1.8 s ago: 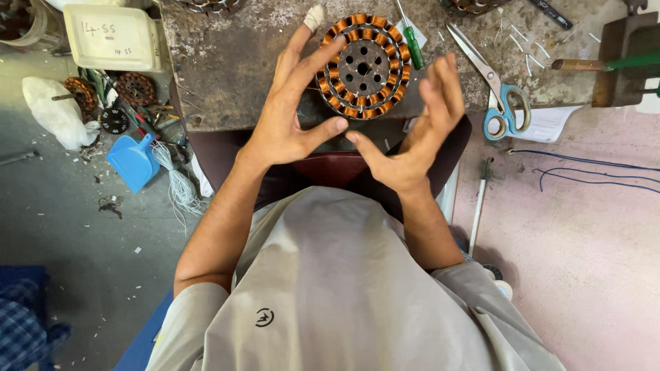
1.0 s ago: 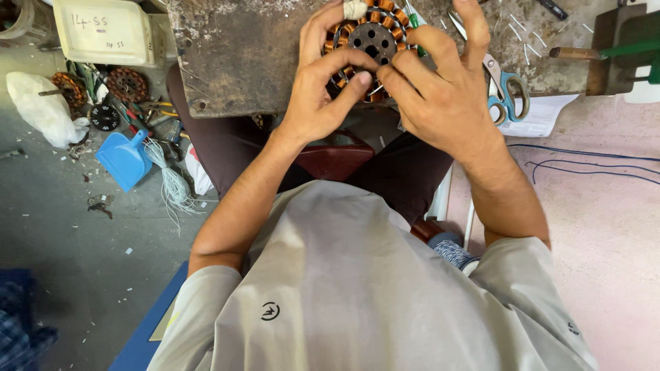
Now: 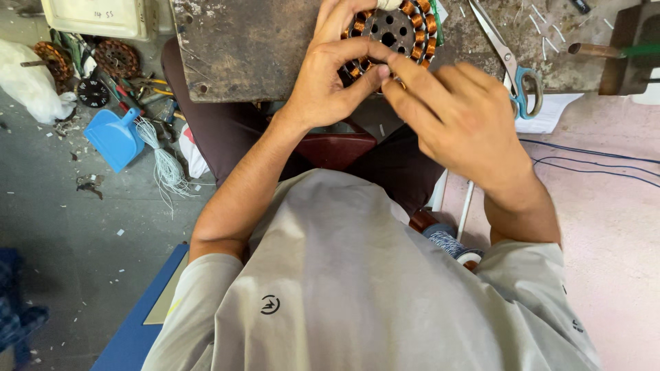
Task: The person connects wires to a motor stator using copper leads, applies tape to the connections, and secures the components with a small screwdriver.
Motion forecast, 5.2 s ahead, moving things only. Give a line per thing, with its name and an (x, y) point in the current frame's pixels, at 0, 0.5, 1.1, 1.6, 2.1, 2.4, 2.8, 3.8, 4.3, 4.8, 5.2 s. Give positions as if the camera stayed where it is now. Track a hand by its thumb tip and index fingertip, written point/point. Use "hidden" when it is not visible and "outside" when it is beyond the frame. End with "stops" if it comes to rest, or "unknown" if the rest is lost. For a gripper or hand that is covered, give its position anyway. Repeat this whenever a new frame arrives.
left hand: (386, 74)/(390, 61) (383, 86)/(380, 75) (387, 80)/(387, 74) (387, 75)/(390, 68) (392, 72)/(391, 63) (391, 74)/(391, 64) (396, 78)/(394, 71) stops
right hand: (416, 102)/(394, 89) (402, 83)/(396, 75) (404, 84)/(401, 76) (407, 81)/(402, 73) (416, 75)/(406, 68) (413, 78)/(402, 72) (416, 79)/(407, 72) (426, 65)/(418, 61) (417, 56)/(419, 55) (418, 59)/(420, 58) (421, 62)/(420, 61)

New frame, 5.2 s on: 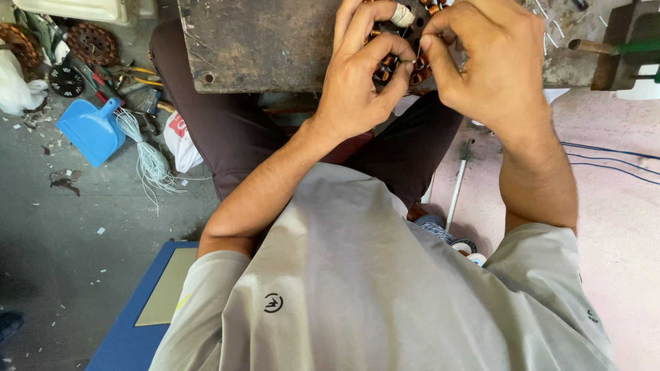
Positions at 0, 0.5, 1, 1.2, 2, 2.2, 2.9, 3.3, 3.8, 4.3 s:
left hand: (405, 68)/(404, 59) (407, 67)/(406, 59) (410, 66)/(411, 59) (410, 66)/(411, 59) (424, 61)/(428, 50) (425, 63)/(429, 52) (430, 68)/(429, 58) stops
right hand: (436, 51)/(436, 50) (439, 48)/(442, 47) (440, 55)/(450, 54) (432, 72)/(443, 71) (451, 72)/(459, 71) (438, 83)/(451, 83) (441, 81)/(451, 79) (452, 61)/(459, 62) (448, 64)/(457, 66) (442, 76)/(452, 80)

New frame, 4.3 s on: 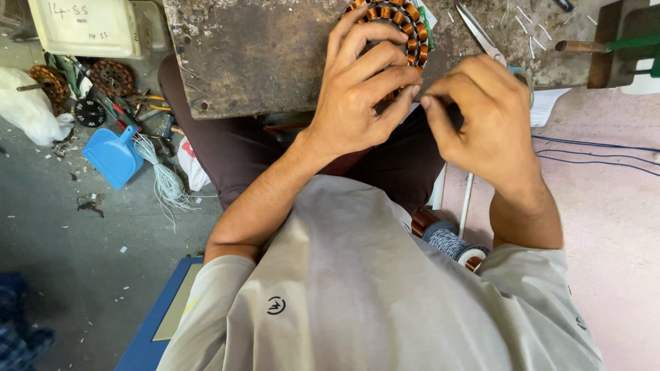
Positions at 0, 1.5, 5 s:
left hand: (415, 87)/(416, 78) (367, 47)/(360, 34) unknown
right hand: (430, 91)/(440, 94) (398, 108)/(455, 40) (405, 206)/(399, 174)

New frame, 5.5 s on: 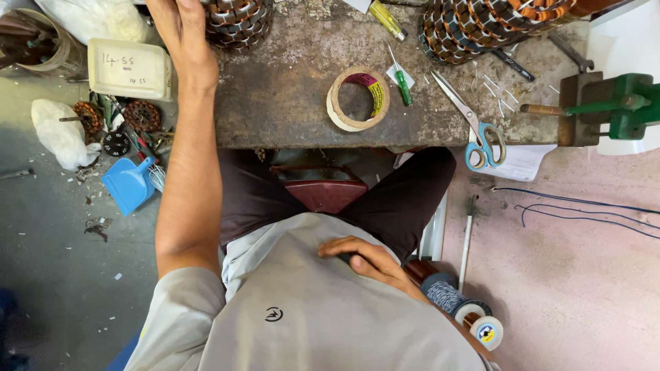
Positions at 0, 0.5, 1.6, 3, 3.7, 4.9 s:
round copper-wound motor stator: hidden hidden (279, 35) (328, 121) (336, 108) (298, 104)
left hand: outside (87, 61)/(48, 23) (296, 43)/(307, 10) (320, 158)/(360, 112) (343, 164)/(300, 67) (320, 151)/(296, 52)
right hand: (348, 261)/(329, 249) (290, 212)/(286, 189) (394, 289)/(433, 311) (350, 137)/(363, 116) (372, 124)/(383, 92) (297, 144)/(336, 122)

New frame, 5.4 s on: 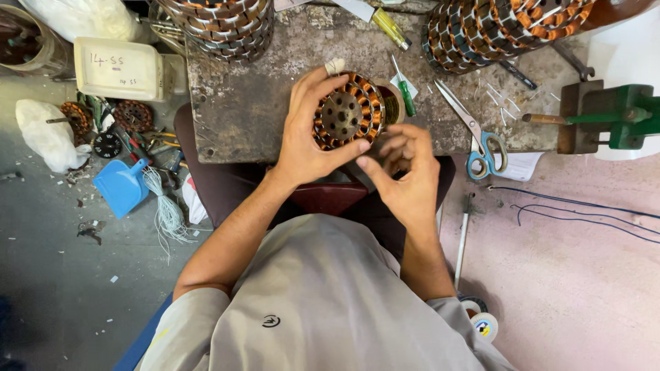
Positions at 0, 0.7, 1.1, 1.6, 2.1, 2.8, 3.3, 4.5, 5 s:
left hand: (365, 143)/(342, 81) (337, 146)/(324, 103) (336, 144)/(321, 99) (340, 131)/(333, 105) (332, 122)/(324, 116) (337, 110)/(328, 105) (338, 115)/(335, 105) (373, 115)/(369, 96) (365, 109)/(360, 103)
right hand: (362, 157)/(393, 127) (365, 128)/(367, 114) (371, 119)/(374, 114) (420, 111)/(423, 108) (441, 111)/(454, 106) (358, 114)/(364, 109) (354, 117)/(359, 113) (374, 104)/(386, 98) (407, 100)/(413, 95)

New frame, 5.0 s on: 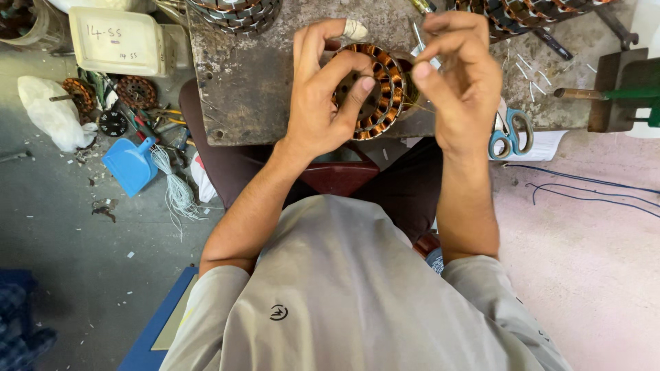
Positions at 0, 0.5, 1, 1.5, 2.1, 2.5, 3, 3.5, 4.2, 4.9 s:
round copper-wound motor stator: (364, 92) (368, 91) (367, 96) (365, 96) (333, 97) (336, 100) (337, 103) (336, 99) (324, 92) (331, 89)
left hand: (371, 81)/(366, 74) (365, 86)/(360, 80) (372, 87)/(363, 83) (379, 90)/(369, 81) (324, 93)/(318, 81) (327, 101)/(321, 79) (334, 111)/(346, 82) (322, 94)/(342, 65) (311, 115)/(306, 108) (303, 102)/(299, 100)
right hand: (419, 69)/(426, 63) (448, 61)/(440, 65) (405, 89)/(406, 74) (388, 85)/(392, 75) (352, 86)/(350, 75) (348, 88)/(354, 66) (430, 81)/(433, 80) (421, 98)/(429, 92) (349, 122)/(349, 103) (335, 136)/(351, 100)

